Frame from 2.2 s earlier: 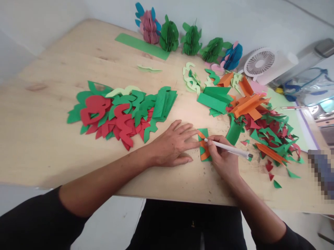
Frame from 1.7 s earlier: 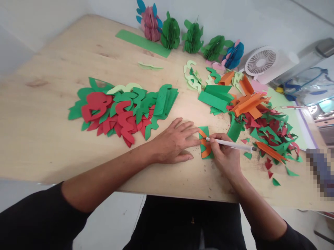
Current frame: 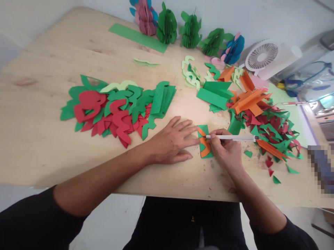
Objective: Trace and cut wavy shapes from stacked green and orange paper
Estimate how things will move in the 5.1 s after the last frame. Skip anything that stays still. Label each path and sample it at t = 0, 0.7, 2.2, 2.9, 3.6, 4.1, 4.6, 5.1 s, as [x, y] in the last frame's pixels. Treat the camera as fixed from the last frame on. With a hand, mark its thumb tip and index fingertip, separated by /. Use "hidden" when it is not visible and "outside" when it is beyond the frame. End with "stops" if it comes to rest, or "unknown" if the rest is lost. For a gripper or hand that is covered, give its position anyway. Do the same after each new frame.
white pen: [232, 138] [228, 135] [222, 170] [223, 171] [231, 155] [230, 155] [233, 156] [234, 159]
left hand: [190, 155]/[201, 142] [190, 155]/[200, 143] [191, 169]/[204, 156] stops
right hand: [210, 135]/[210, 136] [207, 133]/[207, 133] [209, 156]/[204, 147] [210, 155]/[204, 148] [208, 147]/[209, 148] [208, 147]/[208, 149] [211, 149]/[211, 150] [213, 151]/[213, 152]

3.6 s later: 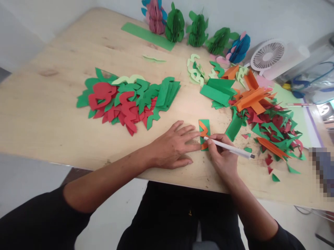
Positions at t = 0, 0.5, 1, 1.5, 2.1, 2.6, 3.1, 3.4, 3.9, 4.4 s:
right hand: [208, 139]/[209, 141] [207, 139]/[208, 142] [210, 141]/[211, 143] [212, 143]/[212, 145] stops

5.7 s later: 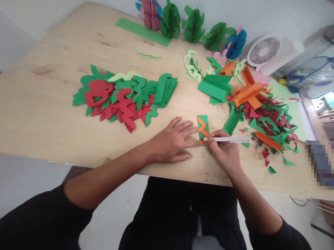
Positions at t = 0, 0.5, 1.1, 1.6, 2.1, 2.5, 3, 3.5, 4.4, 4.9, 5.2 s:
white pen: [229, 140] [230, 139] [232, 137] [231, 136] [231, 138] [225, 137] [244, 159] [235, 164] [233, 163] [239, 166] [237, 164]
orange wavy paper template: [203, 130] [203, 130] [203, 130] [203, 130] [203, 130] [203, 130] [203, 130] [203, 130] [202, 131] [205, 135] [213, 147]
left hand: [190, 155]/[199, 144] [191, 155]/[200, 145] [191, 155]/[200, 145] [191, 155]/[200, 145] [191, 155]/[200, 145] [190, 156]/[199, 145] [191, 153]/[198, 142] [198, 133]/[199, 131] [199, 130]/[204, 124] [202, 132]/[202, 129] [217, 141]/[215, 138]
right hand: [208, 139]/[209, 140] [209, 137]/[210, 139] [212, 136]/[212, 138] [212, 134]/[212, 137] [211, 134]/[211, 138] [206, 133]/[206, 136] [227, 146]/[222, 141] [226, 151]/[219, 144] [227, 153]/[219, 144] [231, 151]/[224, 142] [226, 149]/[227, 140]

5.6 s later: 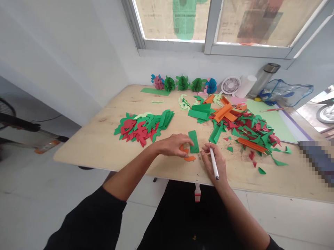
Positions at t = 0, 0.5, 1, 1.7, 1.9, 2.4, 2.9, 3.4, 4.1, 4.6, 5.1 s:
white pen: [214, 162] [213, 166] [213, 166] [207, 172] [208, 172] [233, 178] [232, 174] [228, 172] [225, 166] [209, 161] [215, 169]
orange wavy paper template: [186, 153] [187, 153] [186, 149] [191, 156] [193, 154] [213, 150] [214, 147] [212, 147] [209, 143] [186, 138] [186, 138]
folded green paper strip: [194, 142] [194, 142] [194, 142] [194, 142] [194, 142] [190, 135] [162, 114] [159, 115] stops
creased green paper sheet: hidden hidden hidden hidden hidden hidden hidden [198, 116] [190, 124] [184, 143] [197, 154]
left hand: [186, 154]/[192, 148] [179, 151]/[179, 151] [176, 149]/[175, 154] [184, 154]/[182, 159] [183, 150]/[185, 150] [191, 149]/[195, 148] [167, 127]/[170, 127] [192, 121]/[196, 116] [187, 123]/[187, 124] [185, 144]/[181, 146] [194, 148]/[195, 150]
right hand: [202, 152]/[204, 147] [202, 156]/[203, 151] [203, 155]/[202, 151] [197, 161]/[195, 157] [198, 159]/[197, 157] [219, 159]/[222, 157] [221, 155]/[220, 154] [217, 156]/[217, 153] [214, 151]/[213, 150] [199, 148]/[200, 143] [202, 154]/[202, 151]

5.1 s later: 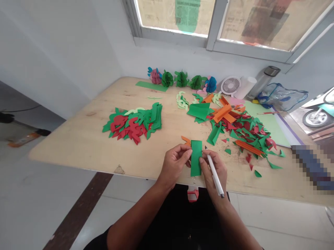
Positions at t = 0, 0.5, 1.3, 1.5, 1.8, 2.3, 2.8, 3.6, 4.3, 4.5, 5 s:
white pen: [215, 174] [214, 174] [214, 173] [211, 173] [215, 171] [220, 170] [223, 170] [218, 177] [214, 175] [225, 172] [225, 175]
left hand: [194, 151]/[194, 154] [200, 154]/[196, 155] [197, 154]/[194, 154] [198, 154]/[194, 154] [197, 151]/[194, 153] [194, 152]/[196, 156] [195, 154]/[199, 156] [196, 152]/[196, 142] [197, 150]/[197, 154] [195, 148]/[194, 154] [194, 151]/[194, 152]
right hand: [201, 158]/[202, 155] [200, 160]/[201, 153] [198, 160]/[200, 153] [194, 162]/[198, 153] [199, 160]/[201, 153] [202, 156]/[206, 152] [205, 154]/[207, 153] [204, 157]/[203, 157] [201, 156]/[204, 152] [205, 153]/[208, 153] [206, 153]/[204, 157]

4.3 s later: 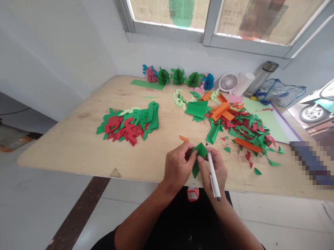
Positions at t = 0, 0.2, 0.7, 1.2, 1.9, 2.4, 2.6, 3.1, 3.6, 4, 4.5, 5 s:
white pen: [214, 176] [225, 172] [226, 175] [229, 175] [221, 180] [216, 165] [217, 165] [219, 168] [243, 156] [228, 153] [192, 151] [192, 149]
creased green paper sheet: [199, 158] [199, 161] [194, 160] [192, 157] [195, 144] [197, 141] [197, 142] [194, 150] [170, 154] [180, 158] [175, 161] [177, 167]
creased green paper sheet: hidden hidden hidden hidden hidden hidden hidden [194, 151] [224, 140] [223, 137] stops
left hand: [196, 150]/[196, 155] [194, 148]/[193, 154] [193, 152]/[193, 152] [194, 161]/[194, 161] [189, 154]/[188, 156] [199, 155]/[198, 154] [199, 156]/[197, 154] [192, 155]/[191, 154] [163, 151]/[160, 155] [174, 161]/[177, 162] [171, 169]/[172, 168] [167, 176]/[174, 176]
right hand: [200, 156]/[203, 151] [204, 153]/[207, 152] [205, 153]/[203, 157] [204, 155]/[203, 161] [211, 156]/[205, 151] [197, 150]/[197, 147] [198, 149]/[198, 147] [201, 149]/[199, 152] [230, 141]/[229, 142] [218, 142]/[218, 139] [190, 148]/[188, 144] [193, 146]/[189, 142]

